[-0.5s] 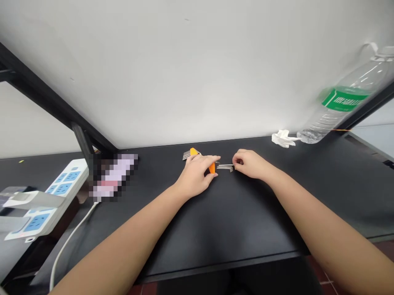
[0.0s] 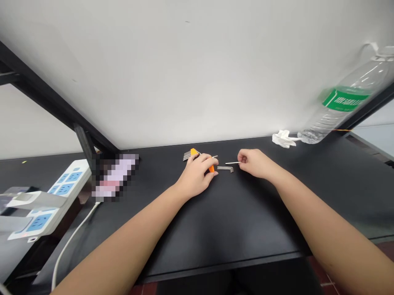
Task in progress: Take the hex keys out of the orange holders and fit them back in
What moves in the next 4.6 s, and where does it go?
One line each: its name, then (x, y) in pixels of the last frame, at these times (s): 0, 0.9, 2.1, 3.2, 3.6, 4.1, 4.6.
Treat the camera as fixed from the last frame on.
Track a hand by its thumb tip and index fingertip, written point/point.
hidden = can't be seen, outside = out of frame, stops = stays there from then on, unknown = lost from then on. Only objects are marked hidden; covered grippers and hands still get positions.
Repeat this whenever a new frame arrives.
silver hex key: (233, 162) (221, 162) hidden hidden hidden hidden hidden
left hand: (214, 171)/(217, 166) (215, 173)/(215, 151) (215, 171)/(218, 168) (215, 172)/(215, 149) (217, 174)/(216, 150) (217, 173)/(221, 162) (216, 170)/(221, 162)
right hand: (242, 165)/(240, 164) (233, 162)/(226, 168) (234, 166)/(233, 168) (232, 164)/(227, 167) (230, 166)/(222, 170) (235, 163)/(234, 163) (242, 171)/(242, 171)

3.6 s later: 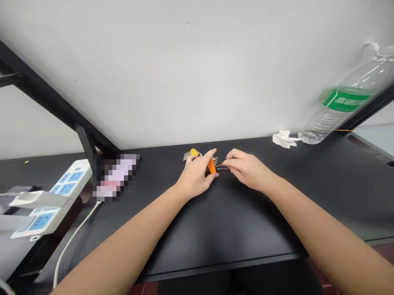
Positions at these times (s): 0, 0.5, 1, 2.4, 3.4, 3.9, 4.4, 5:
thin silver hex key: hidden (229, 167) (234, 167) (221, 167) (220, 169) hidden hidden hidden
left hand: (217, 174)/(216, 151) (217, 174)/(221, 163) (216, 171)/(221, 163) (217, 174)/(218, 152) (219, 177)/(221, 155) (214, 172)/(212, 154) (214, 172)/(213, 150) (217, 176)/(217, 153)
right hand: (230, 166)/(223, 170) (236, 163)/(234, 164) (243, 172)/(242, 172) (231, 165)/(226, 171) (224, 170)/(220, 174) (234, 167)/(234, 171) (240, 171)/(238, 171) (230, 169)/(229, 174)

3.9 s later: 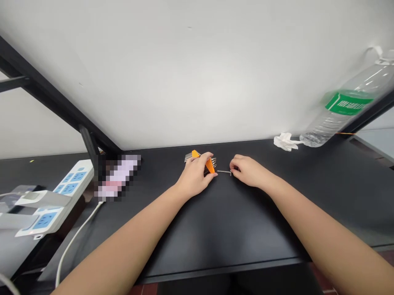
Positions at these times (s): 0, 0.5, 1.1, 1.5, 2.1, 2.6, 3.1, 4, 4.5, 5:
orange hex key holder: (210, 166) (211, 166) (214, 169) (213, 169) (213, 168) (217, 171) (216, 170) stops
left hand: (215, 173)/(214, 155) (215, 174)/(214, 151) (218, 178)/(218, 155) (217, 178)/(217, 155) (218, 178)/(218, 155) (220, 176)/(225, 159) (219, 173)/(225, 160) (216, 175)/(217, 151) (217, 176)/(218, 152) (217, 177)/(219, 155)
right hand: (236, 169)/(235, 173) (241, 173)/(239, 173) (231, 171)/(231, 176) (231, 171)/(230, 177) (226, 170)/(224, 173) (227, 171)/(234, 171) (237, 178)/(236, 176) (231, 175)/(230, 179) stops

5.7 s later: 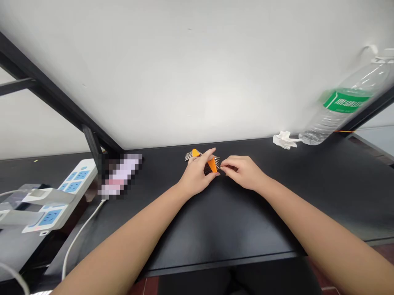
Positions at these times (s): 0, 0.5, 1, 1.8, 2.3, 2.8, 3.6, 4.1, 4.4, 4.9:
orange hex key holder: (212, 166) (215, 168) (219, 167) (234, 155) stops
orange hex key holder: (196, 152) (196, 152) (196, 152) (204, 162) (209, 166) (214, 167) (208, 161) stops
large silver hex key: hidden hidden hidden (209, 167) (218, 168) (218, 171) (218, 175) stops
long silver hex key: hidden hidden hidden hidden hidden (225, 170) (217, 170) (217, 174) stops
left hand: (218, 173)/(216, 150) (219, 177)/(220, 153) (222, 179)/(229, 158) (206, 167)/(204, 152) (210, 173)/(211, 160) (216, 173)/(216, 158) (210, 168)/(211, 153) stops
right hand: (223, 168)/(221, 172) (222, 172)/(227, 174) (216, 173)/(214, 164) (223, 168)/(223, 167) (225, 171)/(228, 174) (223, 171)/(223, 171) (232, 174)/(233, 175) (231, 172)/(229, 176) (233, 170)/(235, 177) (233, 176)/(231, 179)

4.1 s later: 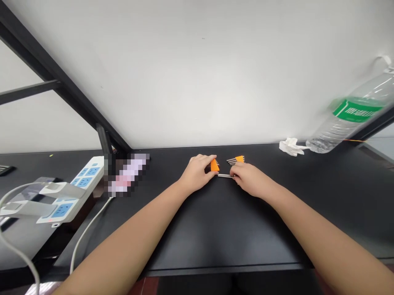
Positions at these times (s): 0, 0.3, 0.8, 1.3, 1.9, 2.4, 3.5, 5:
orange hex key holder: (214, 166) (215, 165) (215, 167) (221, 171) (215, 166) (222, 170) (219, 169) (218, 167)
left hand: (217, 171)/(217, 157) (216, 171)/(217, 157) (218, 173)/(219, 158) (223, 177)/(225, 162) (217, 171)/(218, 158) (224, 177)/(225, 162) (222, 175)/(222, 161) (219, 173)/(220, 159)
right hand: (237, 176)/(234, 180) (239, 174)/(240, 181) (238, 179)/(236, 183) (228, 173)/(229, 174) (235, 178)/(239, 180) (230, 172)/(228, 173) (231, 177)/(233, 175) (236, 184)/(235, 182)

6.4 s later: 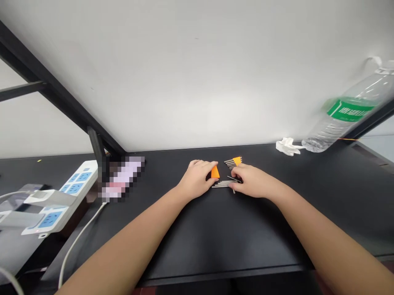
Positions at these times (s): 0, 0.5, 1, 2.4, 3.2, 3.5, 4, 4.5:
orange hex key holder: (215, 173) (216, 172) (218, 174) (215, 171) (212, 166) (211, 165) (213, 167) (218, 171)
large silver hex key: (222, 187) (222, 187) (222, 187) (222, 187) (227, 171) (226, 169) (226, 172) (225, 178)
left hand: (217, 179)/(218, 164) (217, 177)/(221, 163) (217, 178)/(224, 165) (216, 177)/(221, 163) (213, 172)/(214, 157) (213, 171)/(213, 156) (213, 172)/(216, 158) (217, 175)/(220, 162)
right hand: (234, 184)/(237, 184) (229, 179)/(228, 178) (231, 171)/(231, 176) (235, 180)/(232, 181) (236, 169)/(234, 173) (236, 169)/(234, 172) (237, 169)/(235, 173) (222, 176)/(224, 175)

